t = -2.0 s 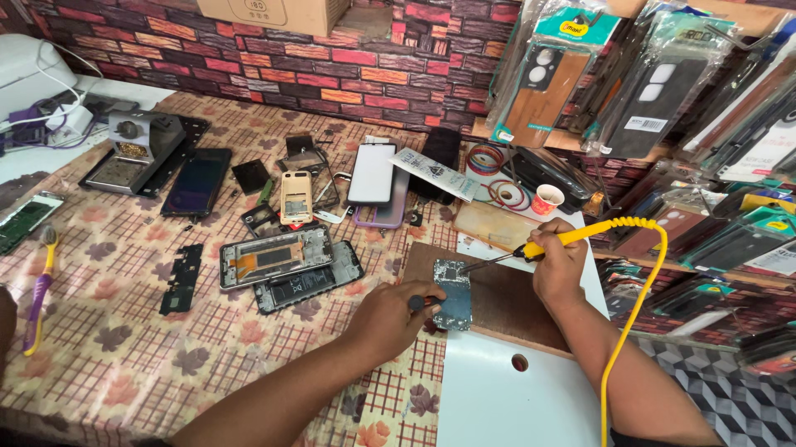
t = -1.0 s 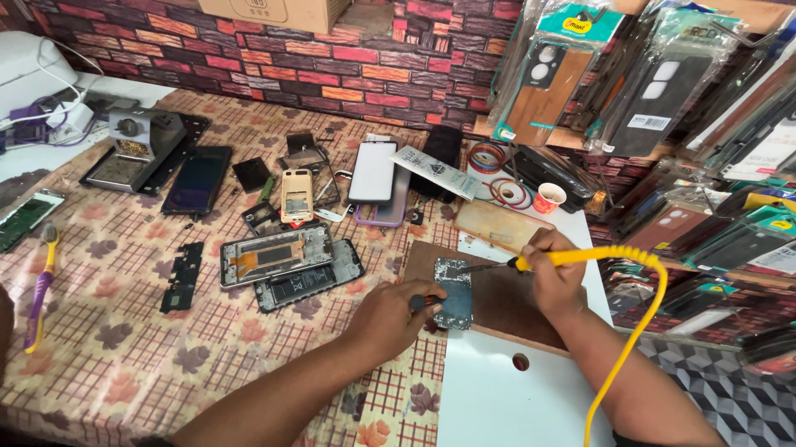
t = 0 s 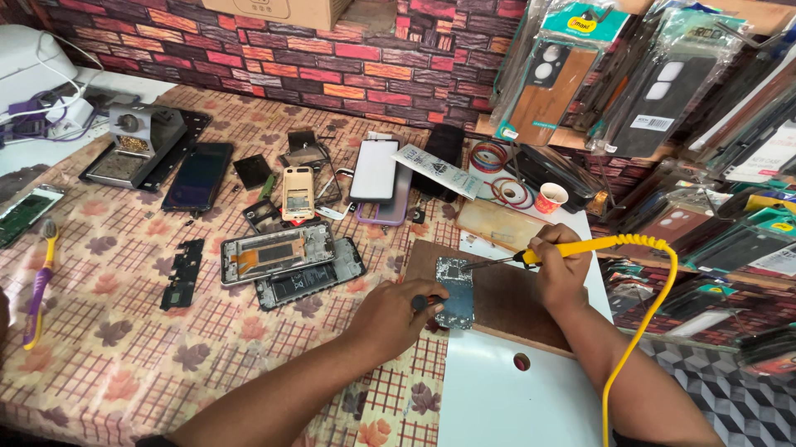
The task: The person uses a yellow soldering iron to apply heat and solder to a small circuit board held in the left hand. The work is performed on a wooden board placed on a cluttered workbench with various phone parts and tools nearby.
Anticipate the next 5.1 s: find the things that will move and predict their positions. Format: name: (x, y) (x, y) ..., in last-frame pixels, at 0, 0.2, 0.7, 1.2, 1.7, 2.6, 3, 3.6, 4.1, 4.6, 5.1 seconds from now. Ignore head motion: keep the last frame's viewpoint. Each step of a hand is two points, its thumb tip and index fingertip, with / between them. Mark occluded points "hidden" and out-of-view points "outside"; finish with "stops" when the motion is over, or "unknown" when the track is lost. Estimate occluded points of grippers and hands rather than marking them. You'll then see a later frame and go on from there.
small dark-handled screwdriver: (425, 302) (425, 301) (424, 302) (425, 302) (426, 302) (426, 302) (426, 302) (425, 303) (418, 290) stops
right hand: (538, 243)/(541, 253) (535, 247)/(538, 256) (536, 241)/(537, 252) (538, 241)/(540, 249) (534, 242)/(535, 250) (537, 237)/(535, 246) (530, 243)/(532, 250) (523, 249)/(526, 257) (520, 243)/(522, 252) stops

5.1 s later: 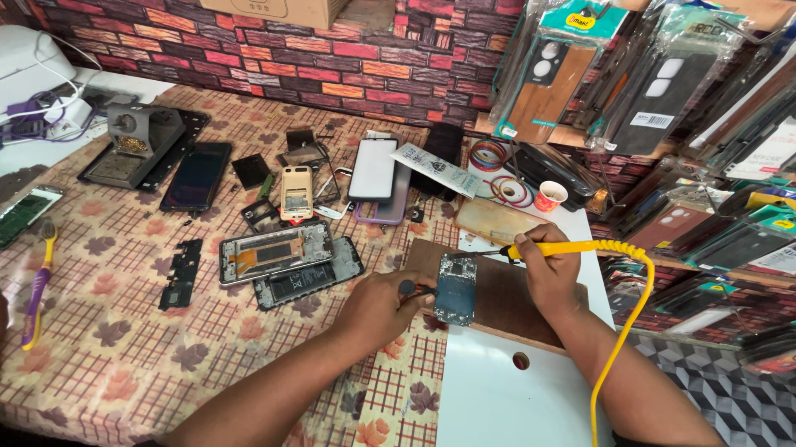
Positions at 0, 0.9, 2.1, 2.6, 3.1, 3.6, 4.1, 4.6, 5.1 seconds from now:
yellow soldering iron: (519, 252) (517, 254) (522, 246) (522, 247) (518, 250) (532, 240) (527, 241) (517, 256) (536, 236)
left hand: (430, 300)/(430, 285) (439, 320)/(437, 309) (432, 306)/(434, 295) (432, 305)/(433, 293) (433, 306)/(435, 294) (431, 311)/(438, 296) (431, 309)/(437, 295) (429, 309)/(437, 295) (424, 312)/(437, 296)
right hand: (521, 239)/(524, 249) (519, 242)/(522, 251) (526, 233)/(526, 241) (526, 234)/(526, 242) (522, 239)/(524, 245) (540, 228)/(535, 231) (535, 229)/(530, 232) (520, 244)/(521, 251) (546, 222)/(539, 228)

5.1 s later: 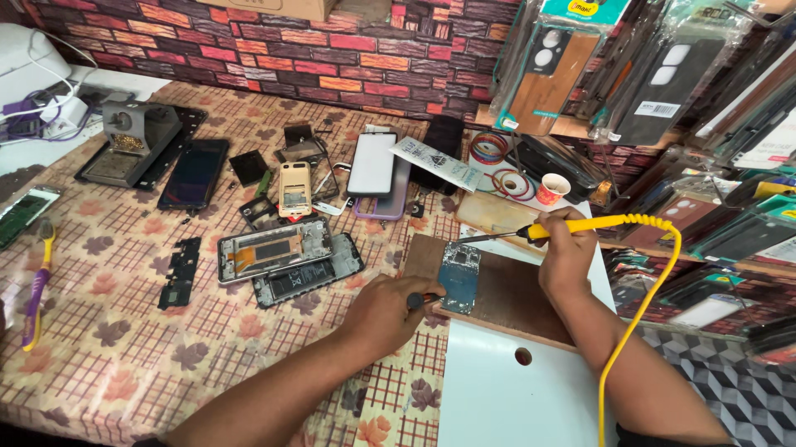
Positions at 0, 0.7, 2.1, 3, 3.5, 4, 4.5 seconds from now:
yellow soldering iron: (539, 231) (534, 233) (536, 231) (533, 235) (514, 241) (528, 244) (538, 245)
small dark-handled screwdriver: (422, 299) (421, 301) (420, 300) (420, 296) (432, 314) (419, 294) (405, 281)
left hand: (426, 309)/(439, 293) (432, 309)/(439, 295) (433, 307)/(439, 292) (433, 306)/(437, 292) (449, 322)/(459, 307) (435, 302)/(434, 289) (419, 288)/(420, 275)
right hand: (548, 217)/(542, 223) (545, 222)/(537, 225) (547, 218)/(540, 222) (542, 222)/(537, 231) (513, 233)/(516, 239) (530, 230)/(531, 241) (542, 230)/(547, 243)

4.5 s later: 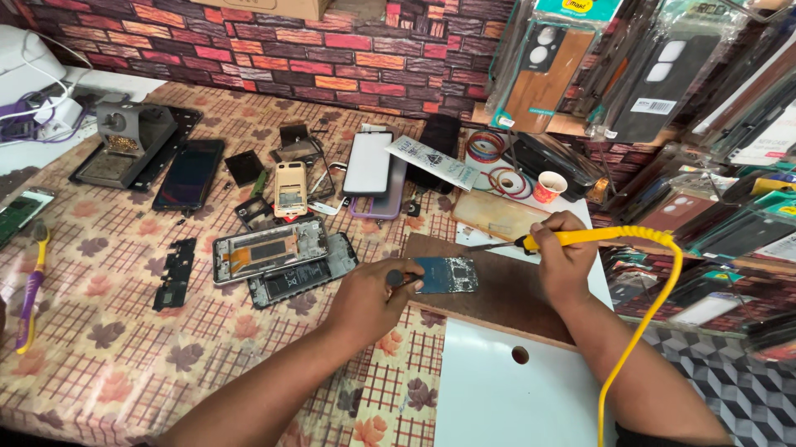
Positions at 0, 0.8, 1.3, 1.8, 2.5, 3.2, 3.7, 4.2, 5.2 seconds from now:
right hand: (538, 227)/(543, 241) (535, 220)/(532, 222) (528, 222)/(527, 229) (540, 215)/(538, 223) (538, 219)/(534, 224) (527, 231)/(529, 241) (546, 216)/(541, 222) (541, 221)/(536, 229) (549, 214)/(546, 219)

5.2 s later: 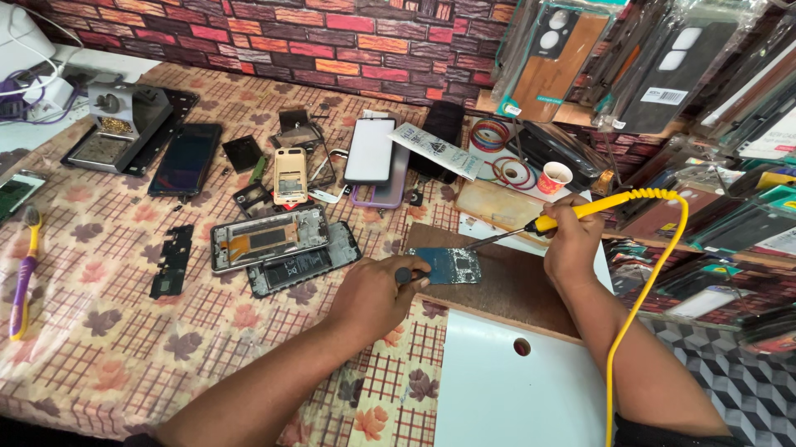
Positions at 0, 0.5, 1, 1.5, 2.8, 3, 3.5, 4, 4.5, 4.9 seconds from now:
yellow soldering iron: (545, 223) (534, 237) (541, 228) (534, 229) (539, 226) (534, 227) (530, 231) (534, 227) stops
right hand: (556, 207)/(552, 212) (537, 225)/(543, 236) (551, 212)/(549, 219) (543, 215)/(539, 219) (548, 210)/(545, 216) (543, 214)/(540, 218) (540, 217)/(536, 221) (543, 211)/(539, 216) stops

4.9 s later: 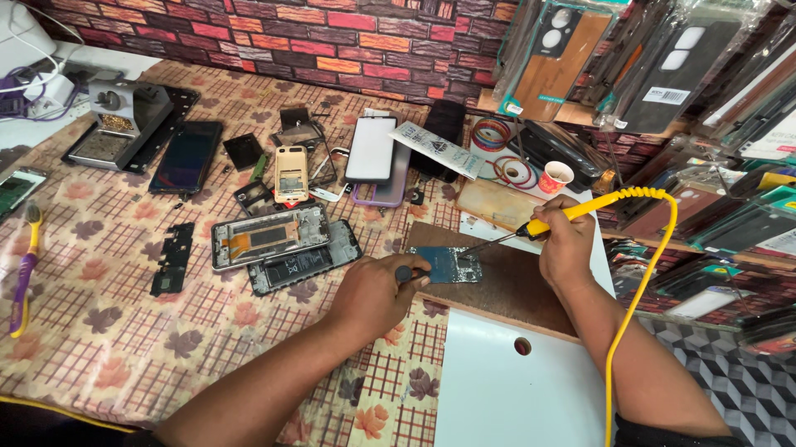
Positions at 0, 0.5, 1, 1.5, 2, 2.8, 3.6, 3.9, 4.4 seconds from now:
yellow soldering iron: (537, 227) (524, 248) (548, 224) (541, 228) (534, 240) (548, 228) (542, 234) (533, 249) (542, 228)
right hand: (545, 213)/(542, 216) (525, 234)/(530, 244) (555, 207)/(554, 214) (549, 214)/(548, 220) (537, 225)/(541, 235) (559, 212)/(556, 216) (549, 218)/(549, 226) (533, 234)/(541, 247) (548, 211)/(549, 221)

